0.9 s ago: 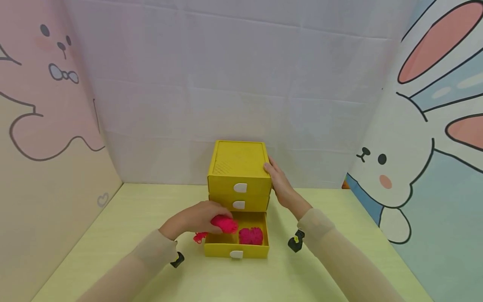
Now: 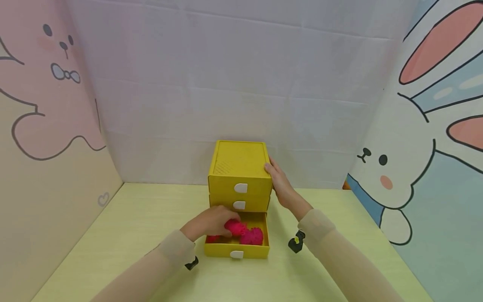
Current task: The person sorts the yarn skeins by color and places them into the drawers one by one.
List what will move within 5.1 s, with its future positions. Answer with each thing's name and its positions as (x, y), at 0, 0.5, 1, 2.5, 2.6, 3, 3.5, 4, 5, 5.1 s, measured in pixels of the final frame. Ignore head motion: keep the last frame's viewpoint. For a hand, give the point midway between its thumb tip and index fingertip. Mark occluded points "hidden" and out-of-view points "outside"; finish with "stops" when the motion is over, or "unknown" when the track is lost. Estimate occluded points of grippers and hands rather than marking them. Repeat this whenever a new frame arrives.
yellow drawer with white handle: (237, 240) (237, 240) (237, 240) (237, 240) (237, 240) (237, 240) (239, 236) (240, 236) (239, 223) (238, 222)
left hand: (235, 231) (232, 234) (231, 226) (232, 256) (232, 256) (232, 258) (237, 252) (240, 251) (239, 231) (239, 229)

